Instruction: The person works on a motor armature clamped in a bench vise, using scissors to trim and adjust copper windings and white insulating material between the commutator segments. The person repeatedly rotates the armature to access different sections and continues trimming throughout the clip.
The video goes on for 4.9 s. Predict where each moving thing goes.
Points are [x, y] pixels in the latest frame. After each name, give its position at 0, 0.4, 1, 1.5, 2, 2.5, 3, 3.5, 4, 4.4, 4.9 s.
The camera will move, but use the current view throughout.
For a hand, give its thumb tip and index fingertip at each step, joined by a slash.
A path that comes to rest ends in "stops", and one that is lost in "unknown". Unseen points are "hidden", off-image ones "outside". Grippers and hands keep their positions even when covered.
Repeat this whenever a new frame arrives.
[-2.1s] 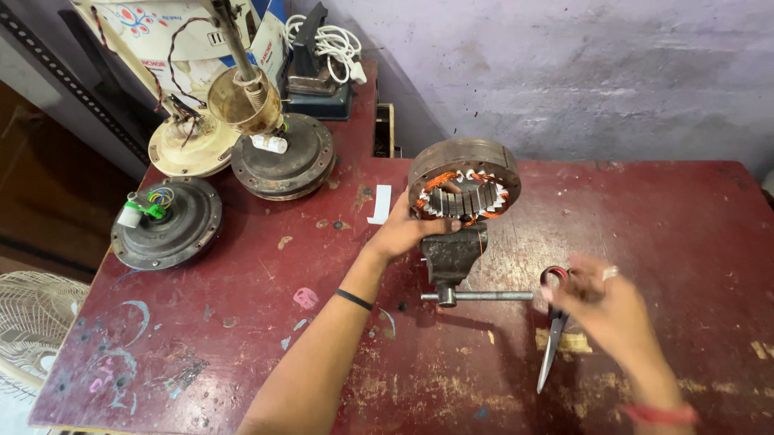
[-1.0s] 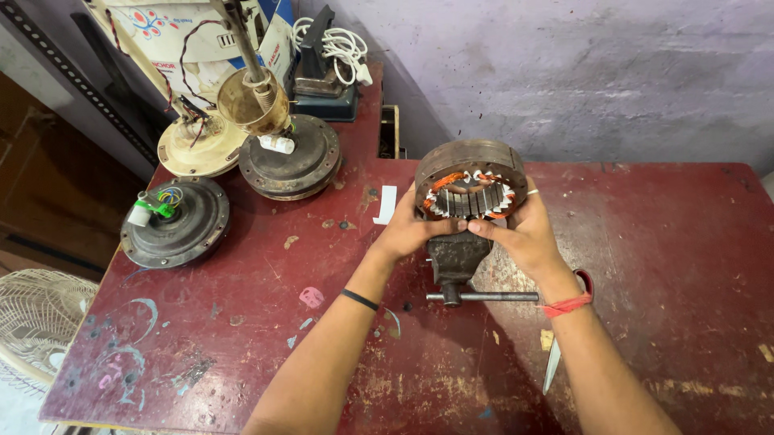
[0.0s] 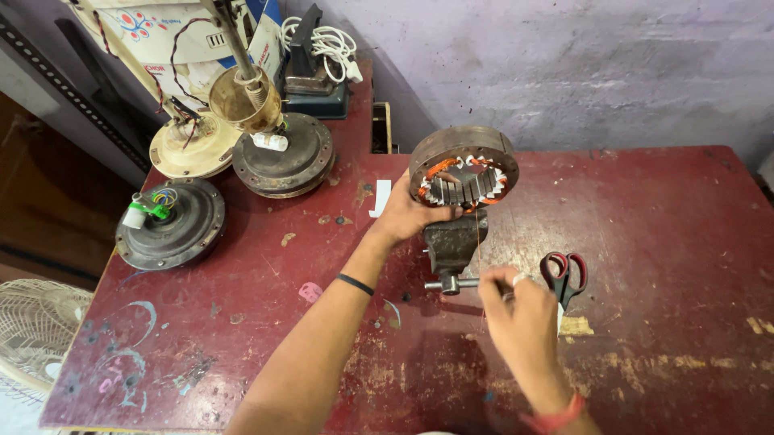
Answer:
thin copper wire strand: [478, 239] [470, 250] [470, 247] [471, 244] [467, 213] [474, 248] [472, 278] [468, 278] [475, 210] [457, 192] [453, 194]
left hand: [458, 215]/[450, 178] [458, 216]/[451, 180] [456, 209]/[448, 179] [458, 211]/[448, 181] [455, 207]/[448, 178] [460, 211]/[450, 177] [455, 218]/[421, 164] [472, 258]/[471, 241] [466, 243]/[462, 226] [378, 150]/[407, 155] [438, 123]/[461, 141]
right hand: [488, 282]/[485, 277] [476, 403]/[471, 387] [480, 220]/[480, 217] [482, 404]/[474, 398] [462, 216]/[473, 213] [475, 306]/[472, 306] [480, 357]/[479, 359] [482, 354]/[480, 361] [494, 202]/[500, 197] [483, 173]/[491, 181] [474, 179]/[481, 181]

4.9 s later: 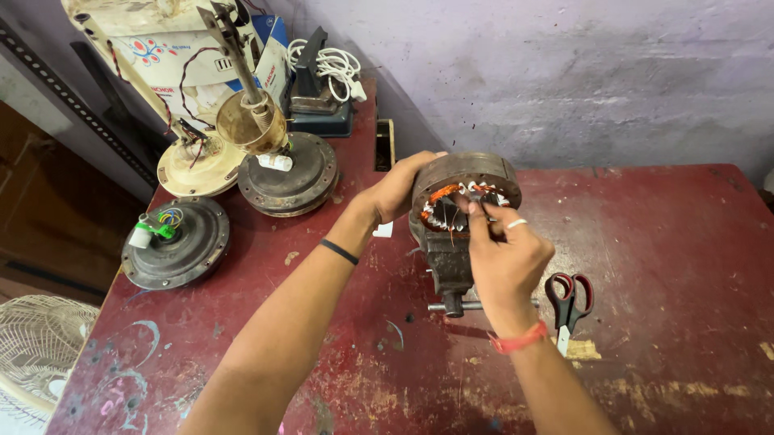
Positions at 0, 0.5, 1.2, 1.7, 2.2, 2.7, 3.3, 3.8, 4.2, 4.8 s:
thin copper wire strand: [455, 224] [481, 234] [475, 232] [474, 231] [475, 238] [477, 257] [477, 257] [477, 257] [477, 257] [476, 238]
left hand: [440, 150]/[462, 168] [411, 170]/[436, 180] [444, 241]/[450, 203] [461, 242]/[456, 197] [461, 238]/[448, 188] [461, 236]/[449, 191] [457, 236]/[445, 189] [452, 235]/[440, 186] [454, 239]/[454, 209] [454, 235]/[448, 199]
right hand: [476, 207]/[483, 210] [472, 243]/[484, 233] [473, 240]/[475, 238] [477, 239]/[480, 238] [480, 257]/[501, 242] [469, 236]/[475, 184] [467, 235]/[468, 193] [471, 236]/[472, 196] [469, 237]/[478, 199] [481, 240]/[486, 237]

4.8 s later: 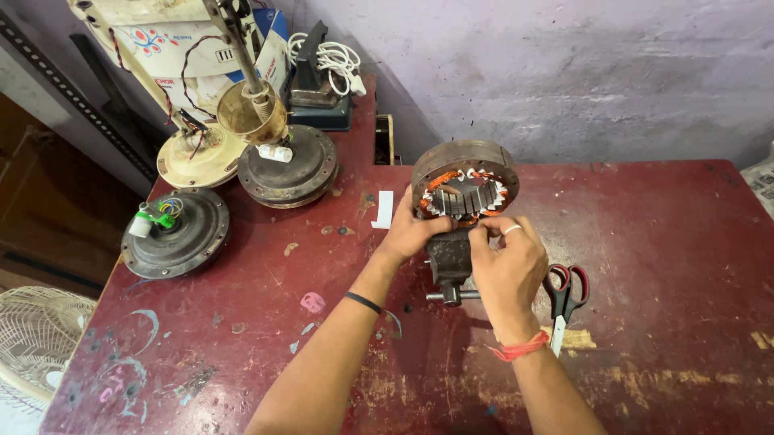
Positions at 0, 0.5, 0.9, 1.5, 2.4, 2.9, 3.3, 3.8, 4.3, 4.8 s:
thin copper wire strand: [475, 224] [477, 255] [475, 244] [472, 221] [455, 254] [479, 223] [476, 252] [471, 259] [473, 291] [477, 277]
left hand: [453, 223]/[449, 188] [451, 225]/[444, 187] [452, 223]/[454, 191] [451, 224]/[445, 182] [447, 223]/[440, 180] [448, 220]/[444, 180] [450, 225]/[446, 182] [456, 233]/[436, 180] [478, 272]/[481, 250] [480, 267]/[480, 249]
right hand: [481, 227]/[485, 224] [481, 394]/[480, 391] [473, 237]/[490, 229] [479, 224]/[483, 223] [491, 347]/[489, 340] [487, 232]/[485, 229] [480, 387]/[477, 392] [484, 401]/[481, 405] [484, 406]/[486, 413] [497, 347]/[487, 352]

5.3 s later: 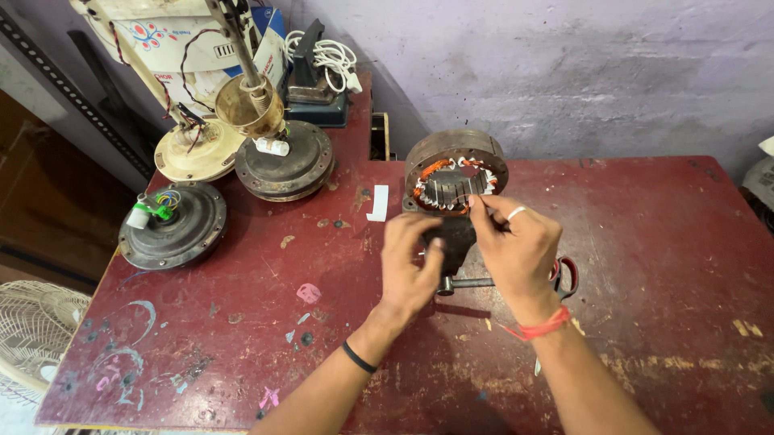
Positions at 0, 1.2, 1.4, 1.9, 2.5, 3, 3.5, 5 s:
thin copper wire strand: [463, 196] [467, 227] [465, 223] [468, 221] [466, 222] [464, 226] [456, 250] [456, 250]
left hand: [437, 240]/[437, 222] [406, 161]/[434, 167] [397, 176]/[426, 179] [436, 219]/[447, 185] [455, 225]/[443, 181] [452, 220]/[445, 177] [454, 222]/[451, 181] [450, 221]/[449, 187]
right hand: [474, 198]/[480, 193] [462, 239]/[467, 233] [465, 234]/[467, 232] [465, 231]/[468, 228] [465, 229]/[468, 224] [456, 238]/[460, 237] [476, 210]/[493, 158] [475, 218]/[494, 210]

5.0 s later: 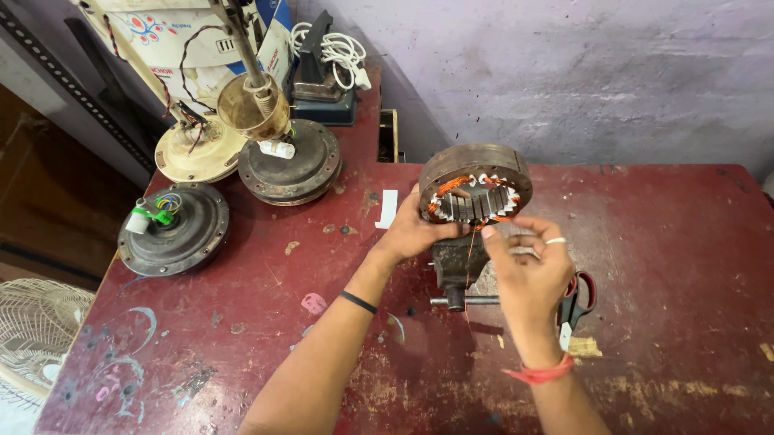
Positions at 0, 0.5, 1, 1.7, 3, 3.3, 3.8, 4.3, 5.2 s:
thin copper wire strand: [468, 266] [469, 253] [479, 224] [487, 240] [483, 267] stops
left hand: [465, 231]/[463, 195] [464, 230]/[462, 194] [465, 230]/[463, 191] [466, 229]/[456, 185] [466, 232]/[463, 198] [465, 228]/[464, 192] [465, 224]/[462, 187] [457, 227]/[453, 169] [462, 225]/[463, 194]
right hand: [492, 231]/[513, 222] [464, 241]/[476, 231] [482, 227]/[485, 222] [484, 248]/[488, 243] [492, 230]/[547, 175] [484, 228]/[491, 173] [482, 223]/[481, 181] [481, 229]/[480, 183] [478, 223]/[478, 183]

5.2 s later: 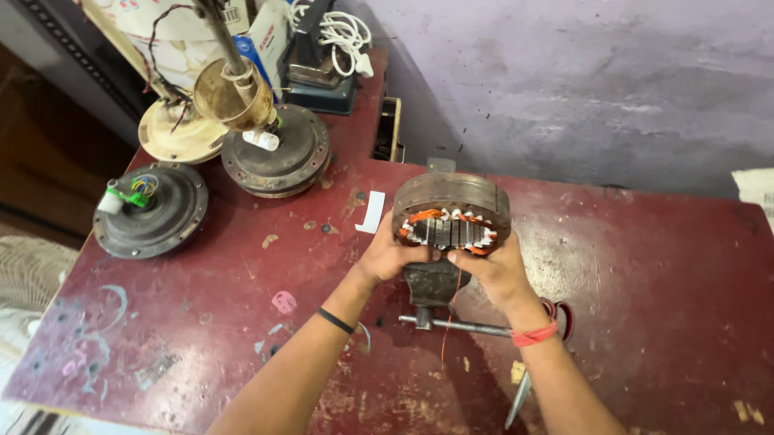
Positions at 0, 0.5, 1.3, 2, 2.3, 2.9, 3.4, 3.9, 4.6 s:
red and black scissors: [532, 366] [532, 359] [639, 340] [520, 248] [530, 300] [457, 231] [488, 289] [598, 323] [535, 364]
left hand: [434, 256]/[441, 223] [436, 256]/[438, 223] [435, 262]/[435, 216] [429, 257]/[428, 196] [433, 262]/[429, 199] [429, 255]/[428, 197] [433, 260]/[428, 196] [432, 259]/[434, 215] [435, 266]/[439, 228]
right hand: [450, 256]/[457, 214] [519, 322]/[552, 317] [555, 341]/[545, 322] [473, 249]/[470, 249] [482, 291]/[484, 284] [444, 255]/[451, 254] [454, 284]/[457, 276] [550, 315]/[541, 317] [498, 294]/[550, 227]

